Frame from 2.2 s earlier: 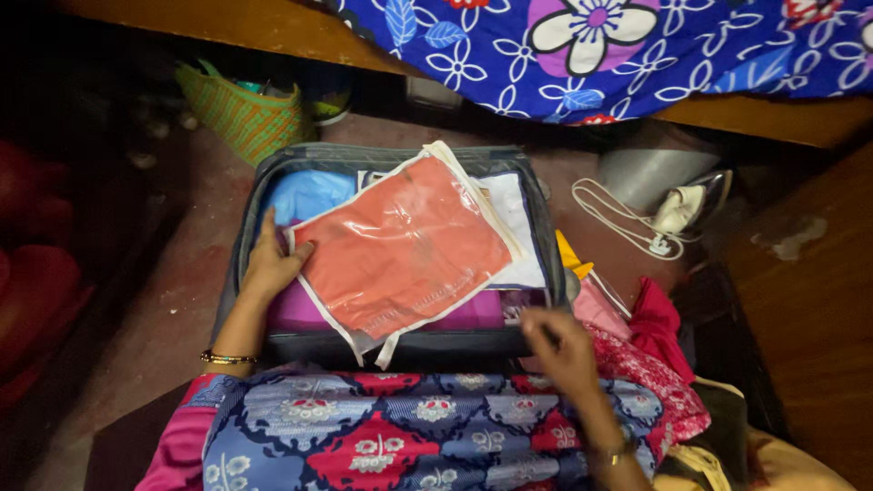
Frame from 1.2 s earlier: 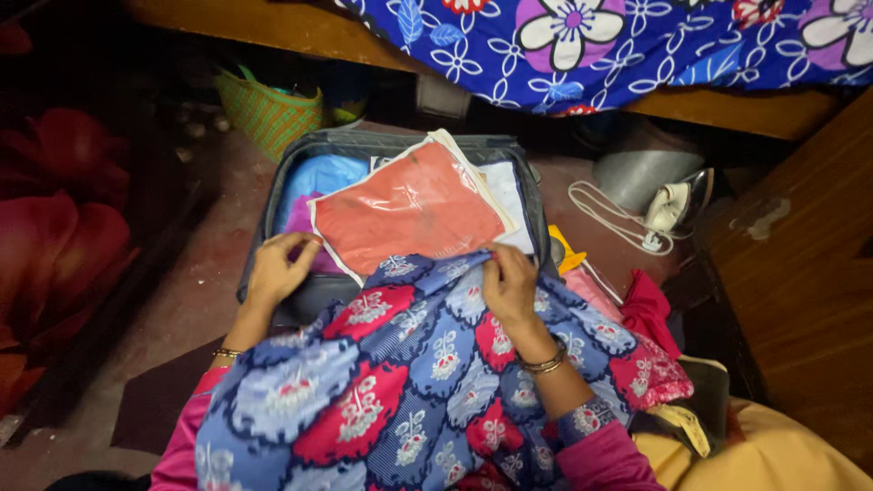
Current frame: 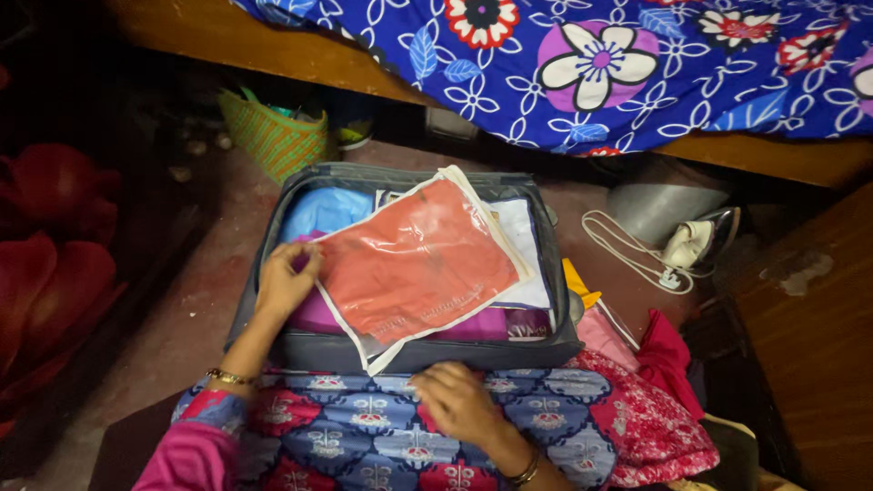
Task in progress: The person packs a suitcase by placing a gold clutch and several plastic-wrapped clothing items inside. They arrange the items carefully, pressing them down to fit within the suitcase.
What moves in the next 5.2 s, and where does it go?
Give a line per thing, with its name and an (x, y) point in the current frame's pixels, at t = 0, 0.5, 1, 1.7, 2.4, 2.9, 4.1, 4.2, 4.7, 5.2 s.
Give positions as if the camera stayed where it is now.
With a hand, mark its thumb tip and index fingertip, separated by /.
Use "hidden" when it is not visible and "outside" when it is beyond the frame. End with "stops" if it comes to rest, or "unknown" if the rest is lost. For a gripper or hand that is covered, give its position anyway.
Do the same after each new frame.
orange garment in clear plastic cover: (416, 263) (416, 263) (416, 263) (416, 263) (419, 258) (402, 250) (361, 235) (357, 234) stops
left hand: (320, 256)/(316, 250) (294, 258)/(291, 248) (289, 277)/(285, 272) (300, 269)/(300, 266) (347, 235)/(331, 223) (326, 240)/(308, 242) (370, 213)/(359, 174) (376, 220)/(367, 172) (372, 235)/(351, 189) (373, 236)/(344, 191)
right hand: (420, 395)/(418, 383) (467, 345)/(466, 341) (472, 318)/(477, 318) (474, 309)/(480, 307) (477, 318)/(490, 304) (476, 309)/(484, 292) (395, 221)/(414, 184) (377, 216)/(404, 172) (370, 227)/(388, 194) (368, 223)/(386, 188)

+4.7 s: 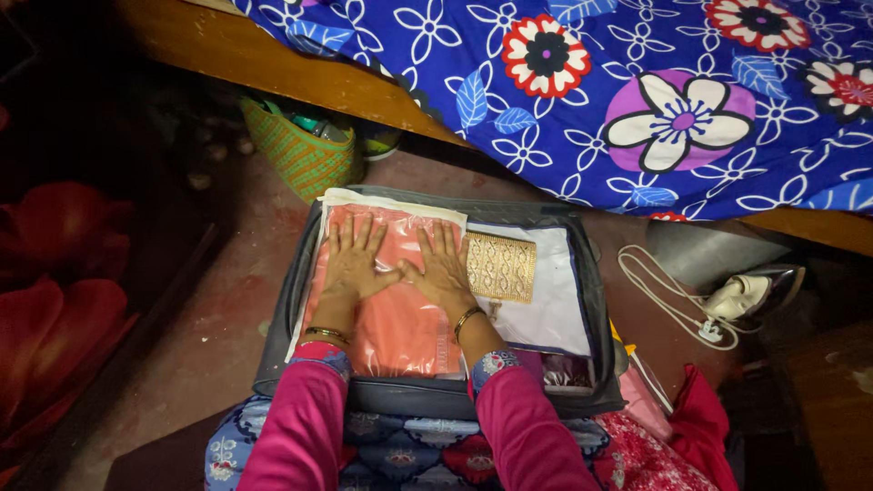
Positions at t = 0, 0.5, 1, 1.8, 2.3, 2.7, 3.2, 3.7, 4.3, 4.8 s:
gold clutch in white blue-edged plastic cover: (521, 284) (521, 284) (524, 287) (517, 312) (548, 300) (578, 243) (504, 308) (511, 306) stops
left hand: (402, 273)/(382, 220) (403, 275)/(373, 221) (408, 267)/(368, 220) (407, 266)/(369, 218) (406, 267)/(368, 219) (406, 268)/(370, 221) (402, 258)/(373, 221) (483, 349)/(489, 290) (476, 373)/(496, 294) (489, 375)/(499, 312)
right hand: (400, 265)/(421, 226) (398, 260)/(419, 219) (480, 241)/(483, 218) (501, 292)/(534, 274) (557, 306)/(594, 284) (632, 278)/(623, 265) (538, 326)/(561, 293) (601, 320)/(599, 300) (575, 313)/(582, 290) (522, 357)/(523, 295)

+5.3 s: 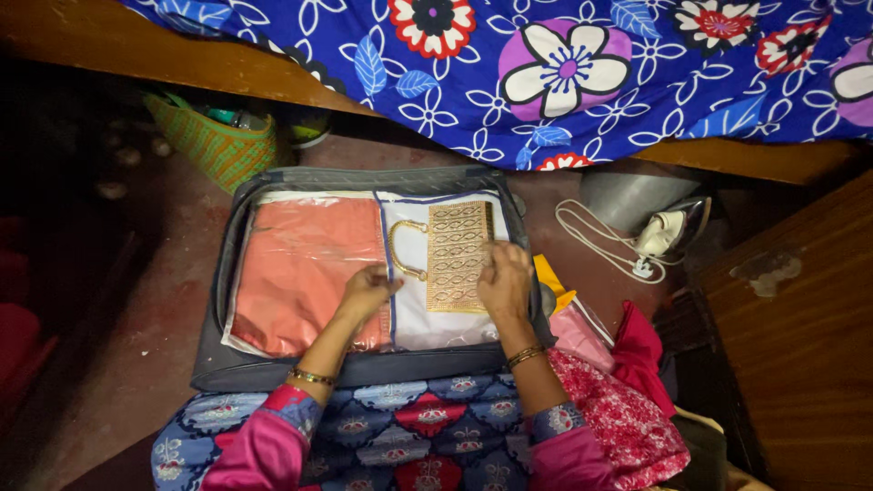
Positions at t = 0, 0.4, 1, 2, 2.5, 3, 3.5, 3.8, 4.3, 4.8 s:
gold clutch in white blue-edged plastic cover: (447, 269) (416, 251) (398, 257) (431, 276) (422, 247) (394, 238) (401, 248) (429, 209) (436, 255) (432, 275)
left hand: (401, 283)/(391, 270) (394, 216)/(399, 210) (391, 182)/(389, 171) (381, 286)/(376, 273) (390, 247)/(392, 224) (334, 215)/(352, 199) (293, 200)/(309, 171) (284, 263)/(277, 212) (327, 294)/(332, 258) (333, 281)/(339, 267)
right hand: (492, 269)/(485, 246) (503, 265)/(498, 248) (476, 257)/(440, 263) (455, 315)/(448, 289) (480, 284)/(477, 269) (519, 226)/(526, 206) (533, 194)/(519, 185) (579, 191)/(565, 179) (580, 215)/(567, 208) (565, 246)/(554, 240)

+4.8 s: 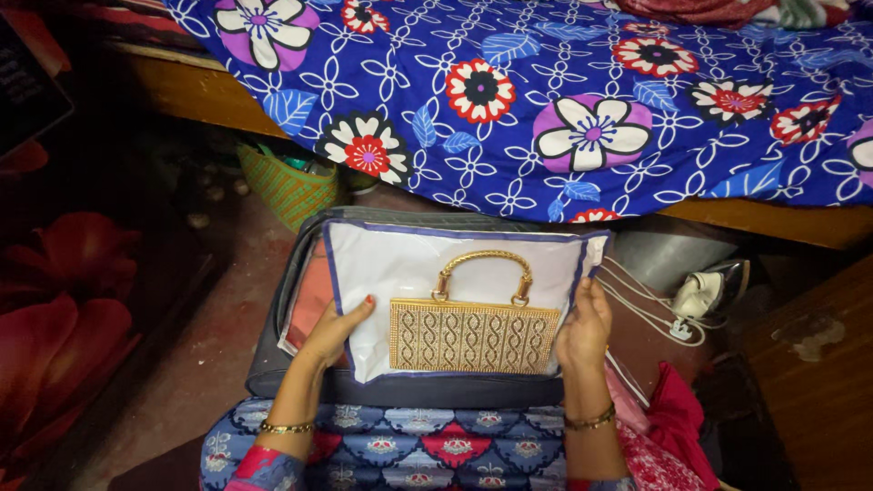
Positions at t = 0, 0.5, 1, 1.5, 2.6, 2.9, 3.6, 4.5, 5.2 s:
gold clutch in white blue-edged plastic cover: (461, 303) (475, 364) (479, 355) (465, 345) (461, 344) (440, 305) (412, 331) (463, 304) (471, 304)
left hand: (371, 302)/(376, 291) (394, 297)/(406, 303) (381, 285)/(387, 295) (358, 296)/(366, 300) (391, 295)/(392, 302) (312, 266)/(320, 252) (315, 384)/(287, 346) (421, 377)/(426, 343) (455, 373)/(435, 378)
right hand: (586, 281)/(576, 275) (563, 365)/(566, 350) (582, 380)/(589, 364) (575, 365)/(576, 351) (568, 378)/(579, 360) (550, 419)/(535, 392) (494, 322)/(486, 315) (489, 284)/(512, 259) (500, 365)/(508, 368)

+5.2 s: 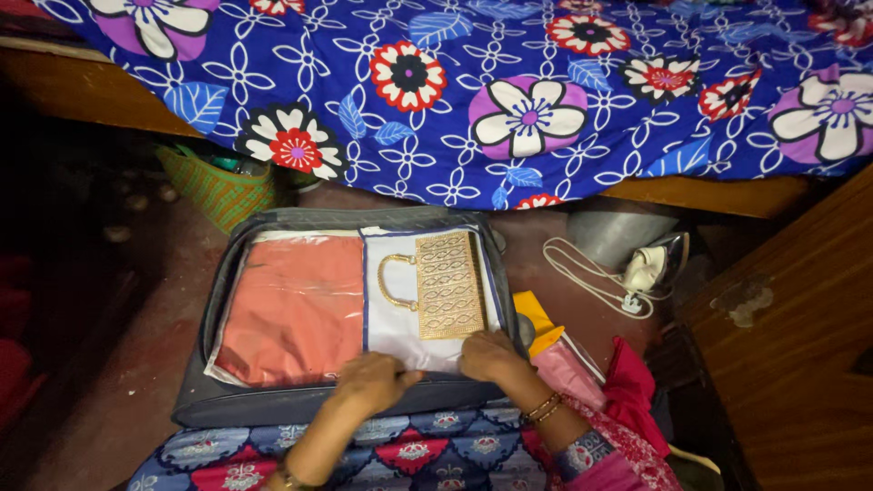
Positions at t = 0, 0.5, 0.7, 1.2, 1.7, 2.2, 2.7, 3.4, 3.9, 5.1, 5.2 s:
left hand: (420, 374)/(401, 380) (401, 358)/(397, 355) (404, 348)/(379, 314) (407, 337)/(376, 306) (400, 321)/(377, 299) (405, 260)/(386, 237) (403, 264)/(385, 238) (299, 338)/(272, 302) (305, 364)/(270, 340) (357, 368)/(360, 309) (359, 370)/(360, 309)
right hand: (466, 359)/(476, 360) (475, 366)/(483, 352) (451, 324)/(453, 315) (429, 298)/(440, 267) (432, 292)/(447, 263) (432, 290)/(450, 262) (430, 292)/(448, 262) stops

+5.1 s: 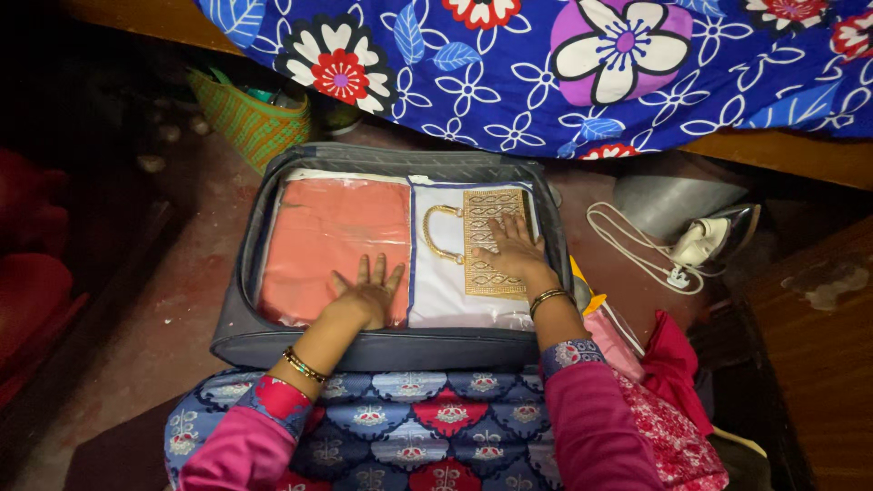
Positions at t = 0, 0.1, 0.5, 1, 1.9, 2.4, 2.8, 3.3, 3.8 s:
left hand: (394, 325)/(401, 264) (397, 327)/(400, 264) (402, 330)/(400, 260) (402, 329)/(400, 262) (395, 323)/(398, 265) (443, 258)/(440, 238) (450, 261)/(436, 231) (446, 257)/(434, 226) (455, 258)/(429, 220)
right hand: (473, 253)/(493, 219) (474, 253)/(493, 219) (462, 260)/(480, 212) (428, 315)/(417, 251) (473, 250)/(489, 219) stops

